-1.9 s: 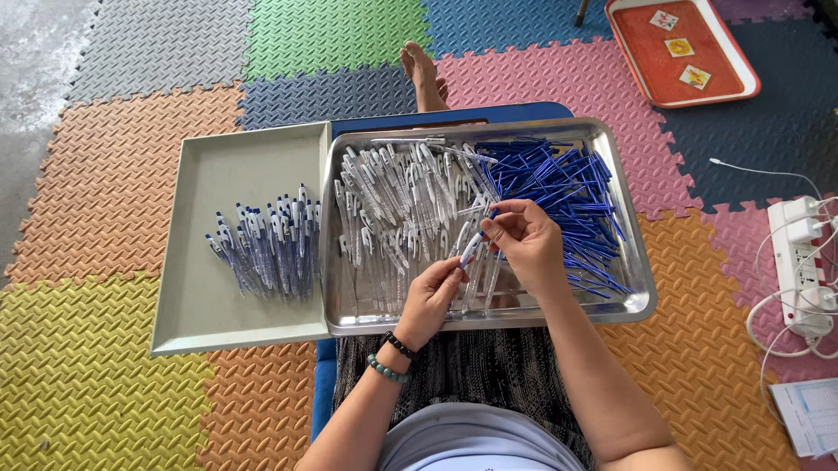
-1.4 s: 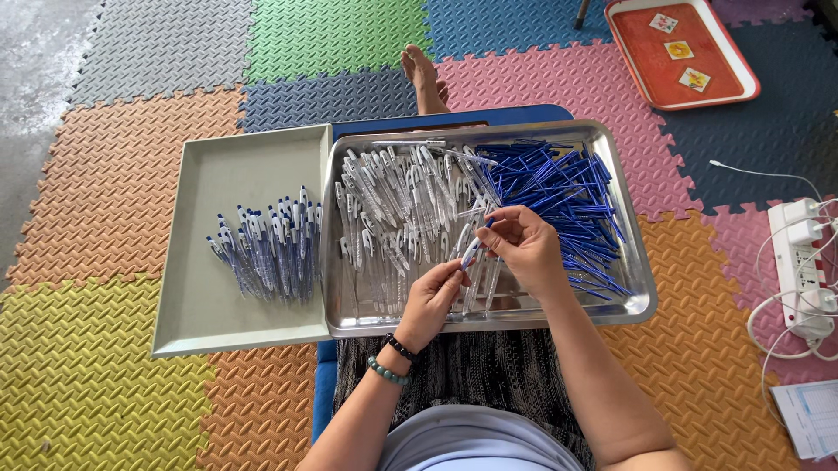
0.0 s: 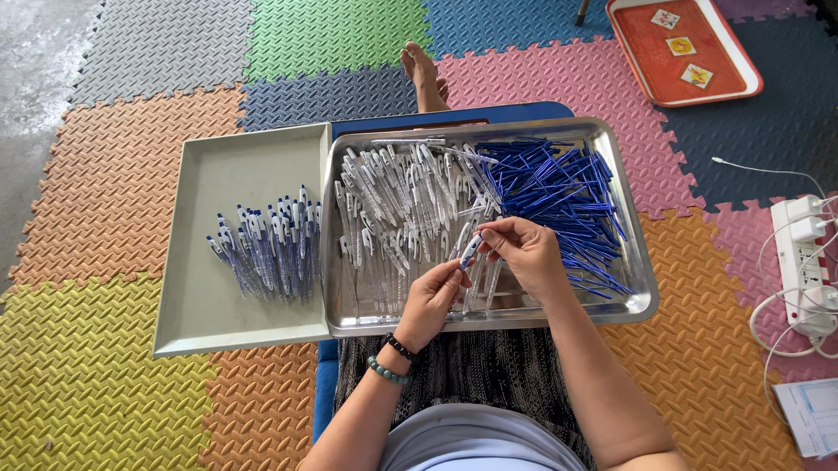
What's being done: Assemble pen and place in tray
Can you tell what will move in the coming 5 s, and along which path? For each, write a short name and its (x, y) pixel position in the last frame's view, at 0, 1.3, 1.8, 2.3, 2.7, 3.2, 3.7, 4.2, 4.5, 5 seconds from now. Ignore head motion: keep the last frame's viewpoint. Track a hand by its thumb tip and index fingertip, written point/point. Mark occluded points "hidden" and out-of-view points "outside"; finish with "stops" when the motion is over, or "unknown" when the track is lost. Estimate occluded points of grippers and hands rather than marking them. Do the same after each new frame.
clear pen with white clip: (467, 255) (297, 224) (304, 223) hidden hidden hidden hidden hidden hidden hidden
clear pen with white clip: hidden (455, 257) (456, 256) (466, 256) (464, 257) (462, 259) (473, 260) stops
left hand: (458, 272)/(471, 262) (312, 252)/(299, 229) (461, 279)/(458, 260) (469, 276)/(465, 263) (473, 268)/(467, 260) (467, 266)/(457, 258) (481, 277)/(475, 267) (481, 279)/(476, 269) (480, 278)/(476, 268) (477, 273)/(471, 266)
right hand: (483, 232)/(481, 229) (549, 251)/(549, 250) (513, 267)/(516, 264) (534, 235)/(531, 228) (503, 252)/(502, 234) (491, 262)/(492, 246) (505, 216)/(511, 211) (494, 233)/(498, 226) (512, 231)/(513, 229) (543, 272)/(547, 270)

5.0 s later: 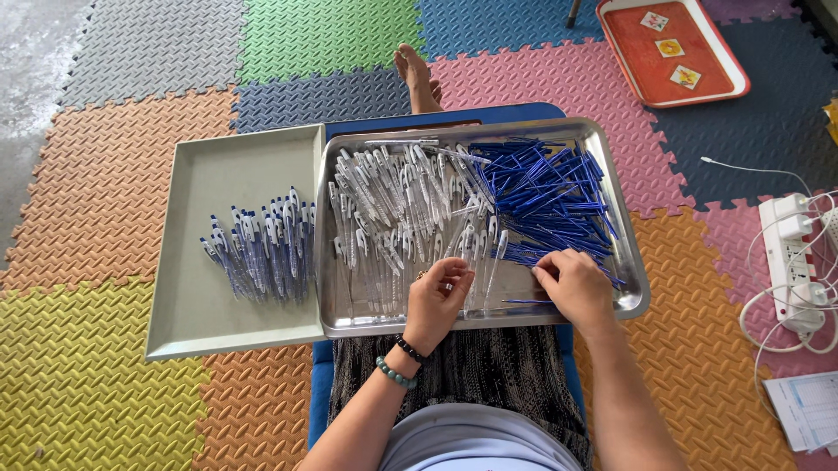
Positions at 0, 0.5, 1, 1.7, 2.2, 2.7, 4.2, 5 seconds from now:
clear pen with white clip: (463, 256) (474, 259) (480, 262) (478, 261) (468, 260) (455, 253) (445, 259) (458, 262)
blue ink refill: (557, 272) (613, 211) (544, 225) (485, 256) hidden hidden hidden hidden
blue pen plunger: hidden hidden hidden hidden hidden (572, 273) (474, 271) (500, 220)
left hand: (471, 273)/(464, 266) (471, 279)/(469, 268) (473, 283)/(472, 272) (473, 281)/(472, 269) (471, 279)/(467, 266) (461, 270)/(453, 247) (458, 269)/(460, 266) (454, 272)/(464, 252)
right hand: (536, 272)/(540, 270) (623, 207)/(608, 205) (564, 207)/(559, 204) (504, 229)/(516, 225) (556, 225)/(559, 226) (563, 274)/(563, 270) (470, 277)/(468, 273) (500, 216)/(509, 197)

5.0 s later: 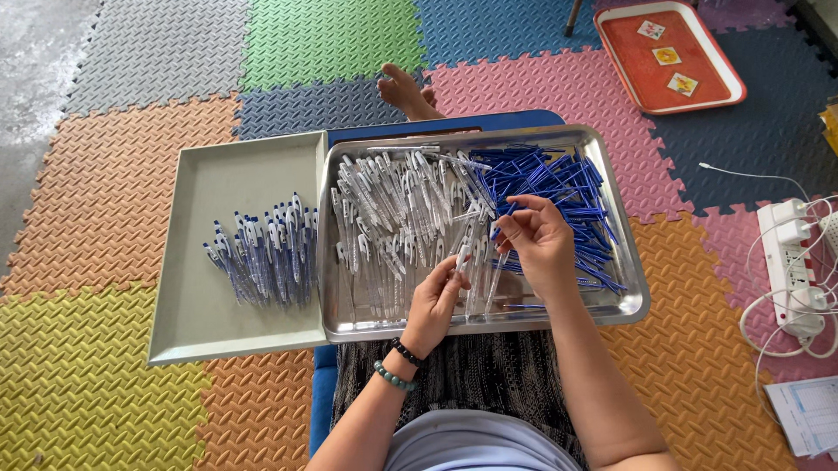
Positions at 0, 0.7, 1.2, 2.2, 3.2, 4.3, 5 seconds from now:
blue pen plunger: (501, 224) (484, 231) (482, 240) (487, 237) (483, 234) (477, 243) (475, 246)
right hand: (501, 220)/(510, 201) (479, 231)/(488, 213) (484, 234)/(487, 218) (487, 229)/(493, 223) (477, 229)/(490, 223) (479, 235)/(477, 233) (477, 240)/(475, 239)

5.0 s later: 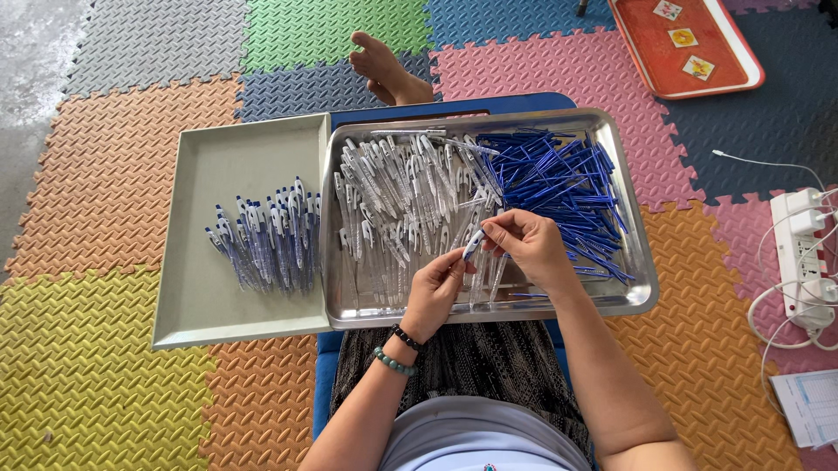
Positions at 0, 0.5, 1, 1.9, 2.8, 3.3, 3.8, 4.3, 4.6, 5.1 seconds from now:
clear pen with white clip: (469, 251) (470, 253) (470, 251) (405, 219) (281, 244) stops
clear pen with white clip: hidden hidden hidden hidden (468, 232) (469, 243) (473, 244) (481, 250) stops
left hand: (463, 261)/(470, 249) (461, 263)/(470, 252) (461, 262)/(471, 250) (402, 234)/(398, 210) (476, 252)/(472, 239) (474, 272)/(471, 255) (474, 269)/(481, 263) (498, 256)/(495, 254) (494, 258)/(491, 253) (489, 253)/(487, 256)
right hand: (484, 227)/(482, 227) (484, 229)/(481, 230) (488, 227)/(484, 225) (533, 218)/(534, 213) (544, 239)/(543, 237) (551, 233)/(545, 228) (507, 256)/(507, 241) (501, 251)/(504, 238) (498, 254)/(499, 230) (501, 256)/(519, 224)

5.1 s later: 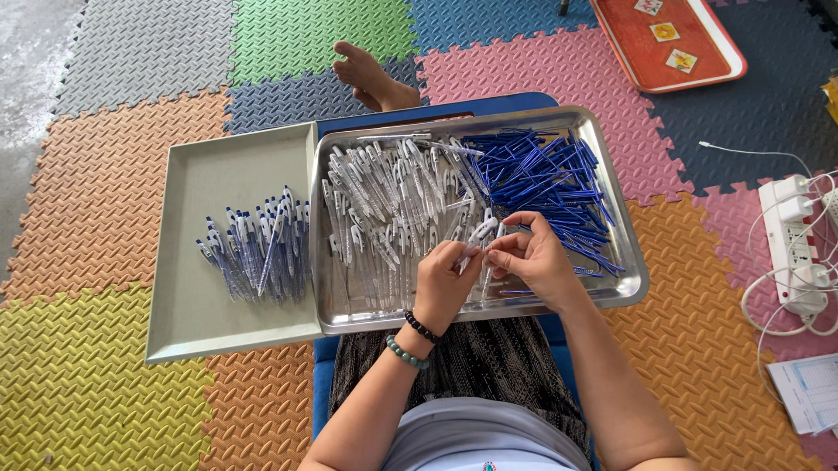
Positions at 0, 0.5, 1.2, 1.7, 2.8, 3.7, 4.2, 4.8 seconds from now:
blue ink refill: hidden hidden hidden hidden (535, 278) (532, 195) (508, 192) (476, 238)
left hand: (478, 253)/(475, 256) (477, 252)/(475, 251) (466, 254)/(478, 243) (472, 262)/(481, 249) (479, 271)/(479, 260) (458, 260)/(474, 253) stops
right hand: (488, 255)/(505, 223) (488, 256)/(513, 223) (513, 212)/(524, 205) (499, 221)/(507, 214) (522, 280)/(525, 277) (524, 202)/(563, 164) (504, 201)/(527, 167) (480, 221)/(480, 220)

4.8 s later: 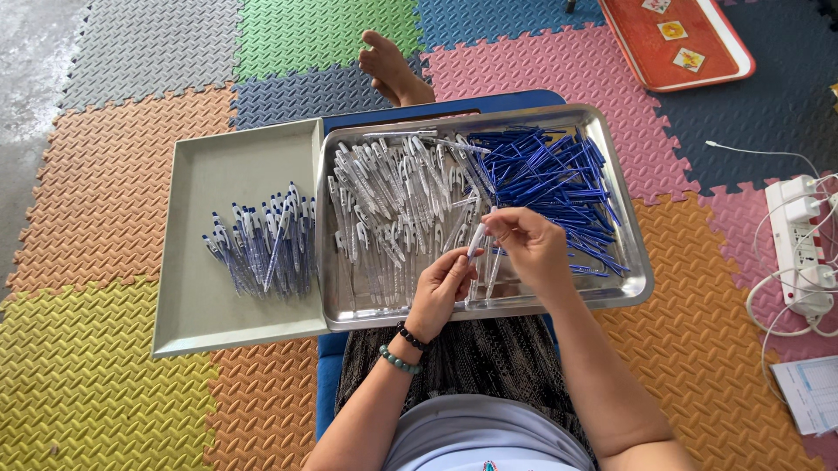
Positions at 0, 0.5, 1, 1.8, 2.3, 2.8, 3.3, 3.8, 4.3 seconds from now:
clear pen with white clip: (473, 250) (463, 249) (457, 247) (453, 247) (454, 248) (468, 253) stops
blue pen plunger: hidden hidden (587, 231) (516, 228) (479, 247) (491, 215) (485, 220) stops
left hand: (461, 258)/(477, 250) (456, 254)/(470, 246) (452, 253)/(462, 242) (450, 252)/(463, 242) (467, 254)/(470, 259) (462, 256)/(480, 256) stops
right hand: (486, 220)/(486, 218) (569, 252)/(568, 249) (583, 229)/(585, 228) (512, 232)/(515, 228) (480, 247)/(482, 237) (492, 210)/(499, 195) (486, 218)/(483, 198) (484, 223)/(481, 206) (488, 220)/(482, 212)

